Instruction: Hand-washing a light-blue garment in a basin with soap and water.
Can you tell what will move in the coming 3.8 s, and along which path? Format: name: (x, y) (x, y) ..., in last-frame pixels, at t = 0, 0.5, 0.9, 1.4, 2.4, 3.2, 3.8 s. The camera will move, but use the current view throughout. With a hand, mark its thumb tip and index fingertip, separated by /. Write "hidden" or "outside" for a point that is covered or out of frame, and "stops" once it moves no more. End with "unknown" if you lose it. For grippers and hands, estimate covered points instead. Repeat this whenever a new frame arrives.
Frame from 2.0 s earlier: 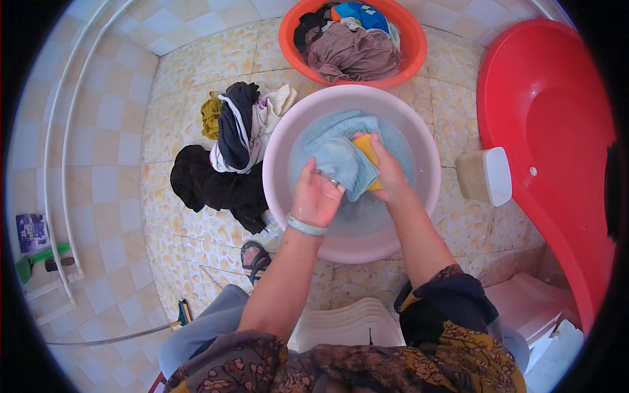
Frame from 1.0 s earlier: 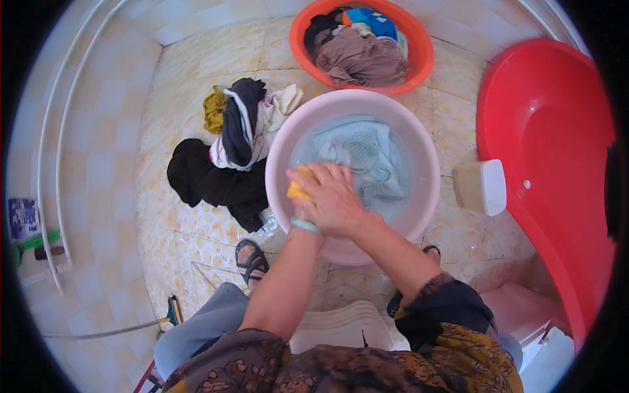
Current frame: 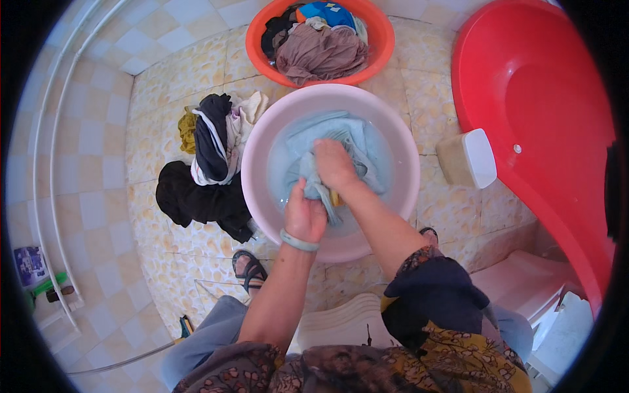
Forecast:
light-blue knit garment: (319, 165) (317, 163) (325, 159) (304, 172) (321, 172) (335, 162) (335, 165)
yellow soap bar: (335, 197) (353, 219) (369, 182) (351, 186) (338, 177) (431, 191) (424, 177)
left hand: (301, 178)/(316, 165) (269, 163)/(286, 145) (275, 177)/(285, 173) (274, 164)/(300, 146) (286, 172)/(314, 160) (282, 162)/(297, 152) (294, 161)/(309, 149)
right hand: (315, 147)/(316, 143) (336, 185)/(329, 182) (344, 144)/(336, 142) (341, 142)/(333, 139) (317, 124)/(318, 122) (425, 161)/(426, 156) (424, 151)/(427, 147)

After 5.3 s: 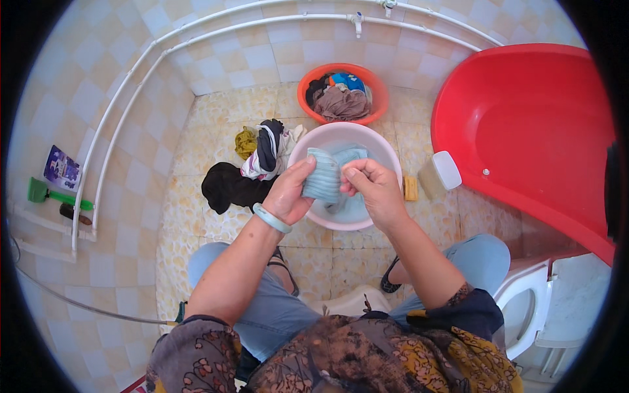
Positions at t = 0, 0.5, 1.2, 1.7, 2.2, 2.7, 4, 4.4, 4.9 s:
light-blue knit garment: (330, 175) (331, 176) (331, 181) (341, 173) (340, 166) (340, 154) (311, 165) (345, 152) (356, 169)
left hand: (310, 156)/(326, 158) (308, 153)/(321, 155) (315, 157)/(327, 161) (333, 156)/(340, 151) (314, 128)/(330, 130) (319, 141)/(330, 145) (340, 145)/(349, 149) (333, 141)/(342, 146) (351, 139)/(358, 145)
right hand: (350, 170)/(345, 171) (341, 240)/(347, 242) (349, 234)/(348, 230) (357, 134)/(349, 137) (361, 121)/(351, 131) (313, 155)/(323, 161) (336, 151)/(332, 146) (327, 152)/(324, 147) (352, 135)/(351, 132)

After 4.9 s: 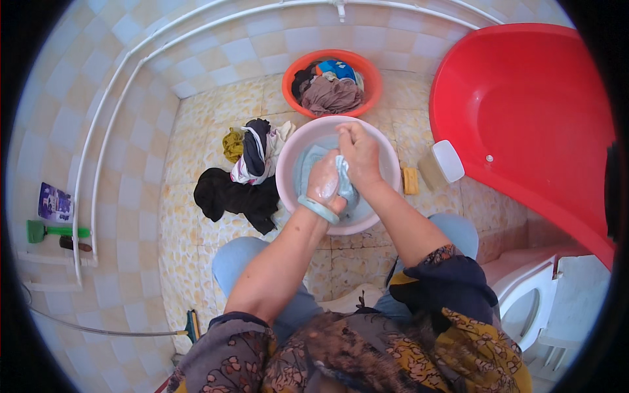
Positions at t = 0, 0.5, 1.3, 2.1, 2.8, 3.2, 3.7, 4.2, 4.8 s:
light-blue knit garment: (342, 177) (332, 159) (328, 177) (335, 161) (334, 166) (331, 175) (332, 163) (334, 180) (344, 168)
left hand: (334, 143)/(342, 149) (315, 151)/(320, 152) (310, 132)/(322, 132) (326, 144)/(335, 136) (308, 133)/(328, 134) (323, 147)/(335, 149) (311, 146)/(324, 148) (329, 155)/(336, 153) (313, 153)/(328, 162)
right hand: (334, 140)/(333, 136) (301, 167)/(296, 161) (320, 140)/(315, 138) (338, 128)/(330, 128) (346, 115)/(339, 129) (322, 140)/(327, 147) (302, 165)/(310, 171) (327, 143)/(328, 142) (359, 111)/(354, 119)

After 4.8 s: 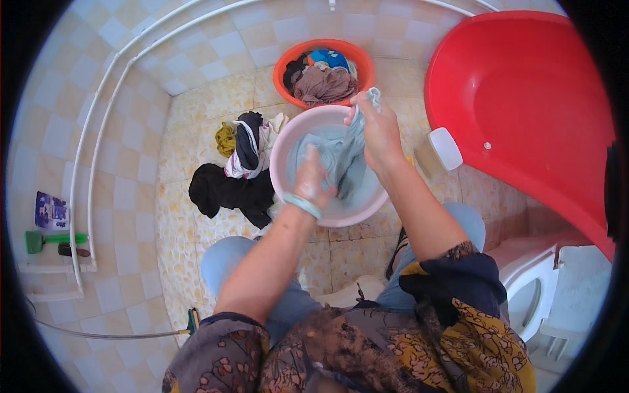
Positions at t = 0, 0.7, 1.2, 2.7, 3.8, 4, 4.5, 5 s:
light-blue knit garment: (342, 157) (327, 153) (317, 151) (339, 147) (328, 164) (333, 161) stops
left hand: (310, 142)/(326, 151) (301, 140)/(323, 144) (326, 147)/(342, 148) (319, 152)/(334, 150) (308, 147)/(324, 148) (321, 157)/(310, 163) (323, 151)/(327, 150) (307, 134)/(317, 134)
right hand: (357, 98)/(351, 106) (304, 163)/(310, 160) (318, 150)/(320, 148) (327, 144)/(322, 139) (336, 125)/(333, 128) (354, 106)/(345, 114) (340, 109)/(338, 114) (350, 115)/(342, 118)

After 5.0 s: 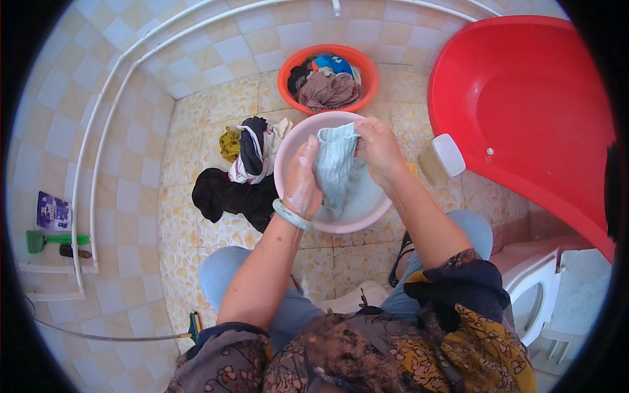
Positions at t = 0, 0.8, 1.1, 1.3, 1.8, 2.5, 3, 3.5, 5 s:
light-blue knit garment: (335, 165) (328, 160) (331, 163) (336, 198) (329, 170) (329, 170) (332, 167) (346, 155) (331, 159)
left hand: (312, 141)/(322, 141) (331, 154)/(339, 155) (308, 153)/(317, 151) (320, 154)/(331, 150) (296, 158)/(297, 159) (341, 188)/(336, 176) (346, 178)/(337, 163) (342, 172)/(338, 167) (305, 176)/(314, 178)
right hand: (355, 122)/(347, 125) (296, 174)/(306, 174) (292, 171)/(304, 173) (311, 153)/(320, 153) (374, 158)/(376, 156) (362, 162)/(363, 160) (369, 141)/(367, 142) (385, 120)/(381, 122) (322, 180)/(323, 176)

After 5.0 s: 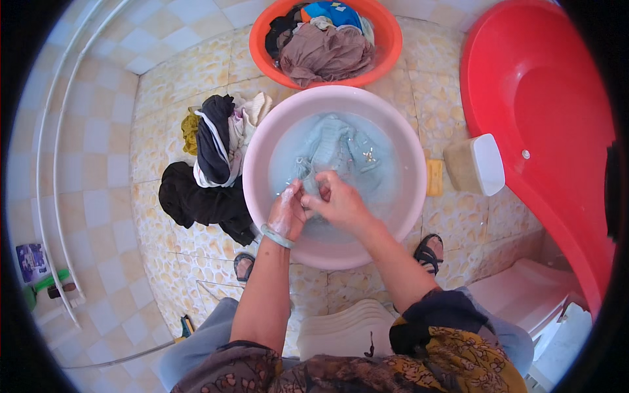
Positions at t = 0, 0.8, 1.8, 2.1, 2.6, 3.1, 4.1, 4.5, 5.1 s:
light-blue knit garment: (329, 157) (326, 175) (318, 175) (317, 167) (316, 154) (313, 177) (308, 162) (311, 178) (316, 154)
yellow soap bar: (434, 178) (434, 178) (449, 170) (298, 188) (288, 187) (314, 129) (279, 202) (302, 132) (307, 188)
left hand: (291, 184)/(304, 184) (289, 168)/(327, 156) (278, 164)/(318, 144) unknown
right hand: (315, 189)/(318, 180) (389, 161)/(389, 149) (453, 156)/(454, 147) (308, 192)/(304, 163) (297, 193)/(290, 176) (309, 147)/(307, 128) (287, 192)/(279, 171) (302, 134)/(305, 121) (307, 196)/(300, 173)

